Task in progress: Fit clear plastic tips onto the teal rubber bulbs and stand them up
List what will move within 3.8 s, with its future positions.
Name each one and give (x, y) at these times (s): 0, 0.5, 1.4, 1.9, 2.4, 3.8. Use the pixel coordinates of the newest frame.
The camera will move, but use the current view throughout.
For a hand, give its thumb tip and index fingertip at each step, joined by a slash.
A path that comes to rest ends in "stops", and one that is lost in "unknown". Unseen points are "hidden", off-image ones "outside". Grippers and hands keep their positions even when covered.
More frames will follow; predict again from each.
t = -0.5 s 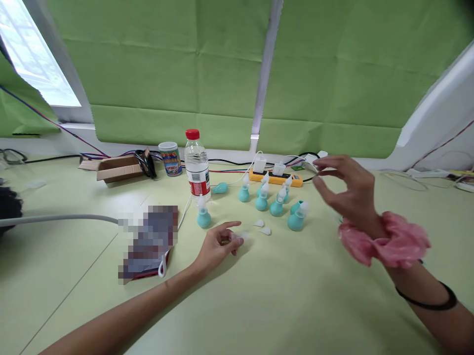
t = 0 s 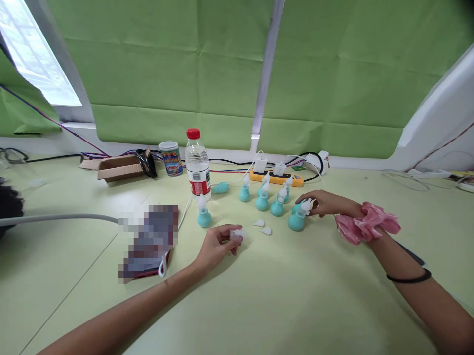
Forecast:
clear plastic cap: (237, 235) (235, 233) (237, 234) (240, 241) (228, 222) (238, 244)
teal rubber bulb: (297, 209) (327, 179) (256, 240) (257, 244) (227, 243) (231, 253)
small translucent nozzle tip: (259, 223) (259, 223) (259, 223) (259, 223) (259, 223) (243, 240)
left hand: (245, 237)/(245, 229) (242, 236)/(240, 227) (244, 235)/(245, 240) (249, 245)/(249, 242) (235, 223)/(241, 233) (243, 248)/(243, 244)
right hand: (307, 213)/(295, 207) (325, 182)/(325, 177) (256, 241)/(252, 236) (249, 260)/(248, 253) (254, 232)/(251, 216) (247, 240)/(253, 239)

